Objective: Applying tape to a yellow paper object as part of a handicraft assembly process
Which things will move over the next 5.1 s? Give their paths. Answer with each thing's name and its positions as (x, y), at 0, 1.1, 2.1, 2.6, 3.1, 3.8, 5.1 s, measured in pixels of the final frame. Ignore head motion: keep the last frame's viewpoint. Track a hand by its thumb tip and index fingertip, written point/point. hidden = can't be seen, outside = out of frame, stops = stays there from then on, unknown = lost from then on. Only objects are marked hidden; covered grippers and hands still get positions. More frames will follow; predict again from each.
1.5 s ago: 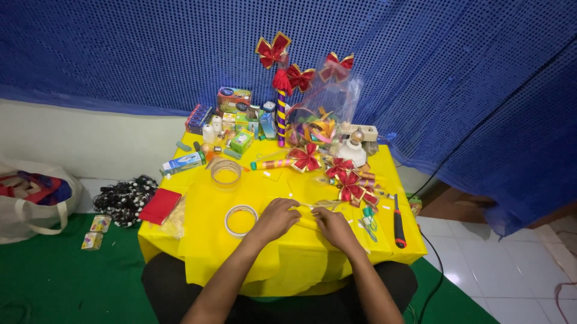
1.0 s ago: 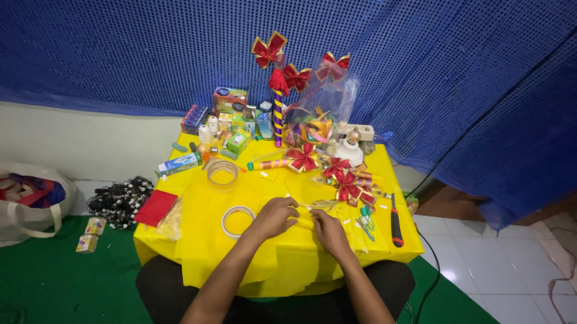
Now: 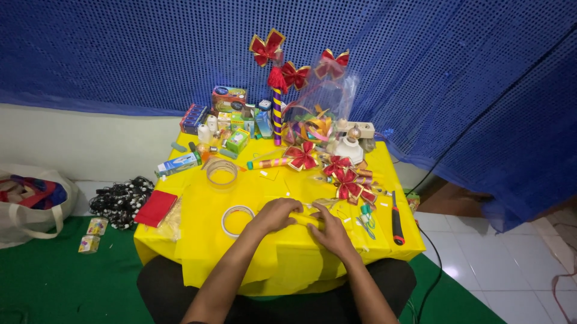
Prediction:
yellow paper-wrapped tube: (304, 219) (304, 219) (304, 221) (304, 223) (302, 222) (314, 229) (280, 244)
left hand: (292, 222)/(299, 211) (297, 221)/(300, 217) (296, 216)/(305, 215) (295, 222)/(299, 219) (293, 246)/(288, 231) (293, 240)/(291, 230) (267, 245)/(266, 227)
right hand: (313, 228)/(314, 205) (311, 226)/(310, 213) (311, 224)/(308, 219) (314, 225)/(312, 216) (309, 231)/(313, 220) (321, 230)/(313, 225) (300, 265)/(301, 252)

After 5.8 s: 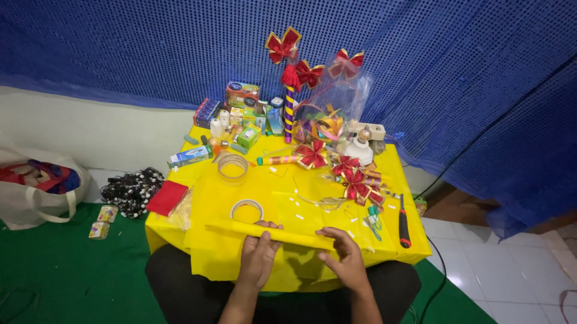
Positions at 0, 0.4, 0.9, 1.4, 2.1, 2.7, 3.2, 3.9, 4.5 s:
left hand: (268, 234)/(268, 225) (268, 238)/(268, 228) (268, 241)/(268, 231) (267, 238)/(268, 228) (270, 238)/(270, 228) (272, 240)/(272, 230) (278, 240)/(280, 232) stops
right hand: (319, 257)/(323, 232) (317, 252)/(318, 244) (320, 256)/(316, 252) (318, 260)/(317, 252) (323, 251)/(327, 248) (317, 258)/(316, 249) (320, 260)/(323, 251) (315, 263)/(316, 257) (314, 269)/(310, 254)

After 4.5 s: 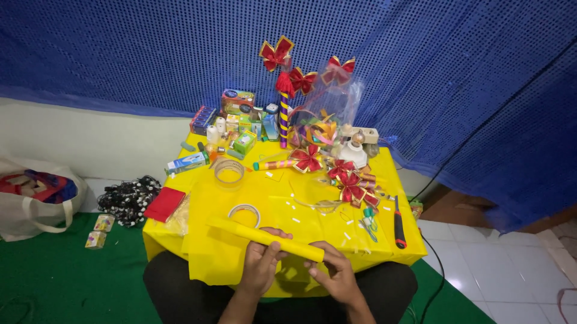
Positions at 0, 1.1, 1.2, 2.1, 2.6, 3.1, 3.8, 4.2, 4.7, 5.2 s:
yellow paper-wrapped tube: (275, 241) (279, 247) (277, 245) (275, 242) (278, 247) (282, 232) (289, 238) (285, 239) (280, 240) (281, 238)
left hand: (278, 244)/(277, 235) (292, 258)/(294, 249) (289, 256)/(292, 245) (273, 246)/(273, 234) (281, 251)/(282, 239) (287, 238)/(288, 226) (289, 241)/(292, 231) (289, 246)/(291, 234) (284, 244)/(286, 234) (271, 232)/(278, 229)
right hand: (311, 272)/(307, 256) (373, 277)/(335, 281) (368, 276)/(333, 282) (369, 278)/(342, 260) (346, 295)/(317, 261) (365, 269)/(339, 250) (358, 272)/(341, 253) (353, 277)/(329, 249) (344, 266)/(332, 250) (316, 270)/(316, 260)

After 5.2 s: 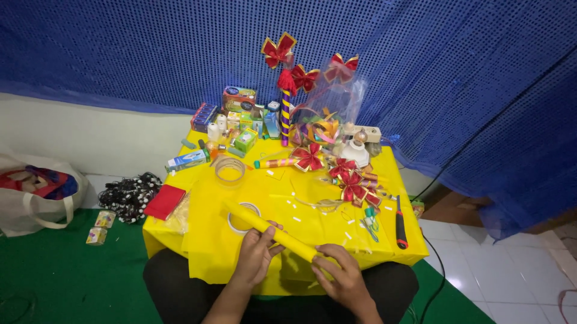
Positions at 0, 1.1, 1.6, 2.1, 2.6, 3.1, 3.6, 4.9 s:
yellow paper-wrapped tube: (279, 237) (284, 247) (292, 238) (293, 242) (295, 248) (297, 252) (297, 253) (302, 247)
left hand: (270, 230)/(277, 227) (285, 251)/(287, 227) (288, 244)/(286, 223) (280, 234)/(263, 214) (273, 235)/(263, 222) (270, 240)/(261, 235) (267, 239)/(254, 243) (288, 242)/(285, 232)
right hand: (314, 269)/(315, 259) (306, 266)/(299, 250) (298, 265)/(295, 249) (297, 267)/(298, 249) (308, 271)/(307, 254) (311, 272)/(310, 254) (311, 274)/(309, 257) (310, 264)/(314, 249)

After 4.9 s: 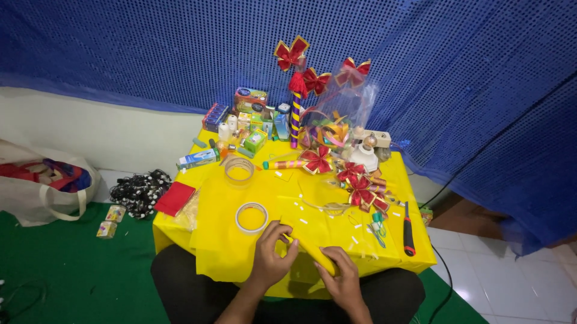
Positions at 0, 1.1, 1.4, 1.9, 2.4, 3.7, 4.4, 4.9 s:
yellow paper-wrapped tube: (309, 249) (306, 250) (309, 252) (312, 256) (311, 260) (312, 269) stops
left hand: (296, 244)/(293, 233) (285, 238)/(272, 223) (288, 244)/(286, 236) (294, 255)/(293, 246) (287, 252)/(287, 243) (291, 272)/(287, 267) (295, 269)/(295, 264) (293, 269)/(293, 261)
right hand: (316, 267)/(321, 252) (321, 269)/(324, 255) (322, 270)/(325, 257) (325, 274)/(329, 260) (322, 277)/(327, 263) (318, 286)/(318, 269) stops

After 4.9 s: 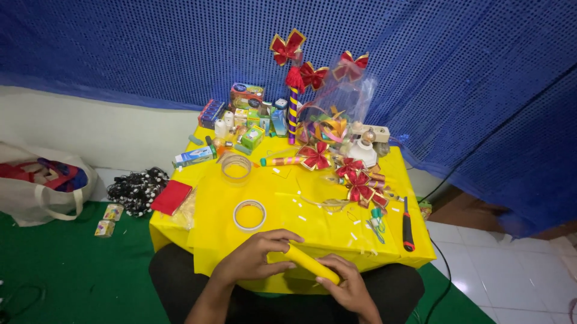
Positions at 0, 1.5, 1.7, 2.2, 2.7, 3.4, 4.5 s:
yellow paper-wrapped tube: (311, 264) (308, 262) (308, 265) (309, 269) (310, 273) (305, 278) (308, 281)
left hand: (290, 268)/(290, 260) (284, 283)/(264, 281) (289, 298)/(274, 291) (285, 308)/(272, 293) (287, 321)/(274, 302) outside/(273, 314) (269, 318)/(259, 315)
right hand: (318, 281)/(316, 264) (317, 277)/(316, 261) (317, 280)/(314, 263) (317, 282)/(314, 268) (320, 285)/(315, 270) (316, 291)/(308, 274) (321, 295)/(313, 279)

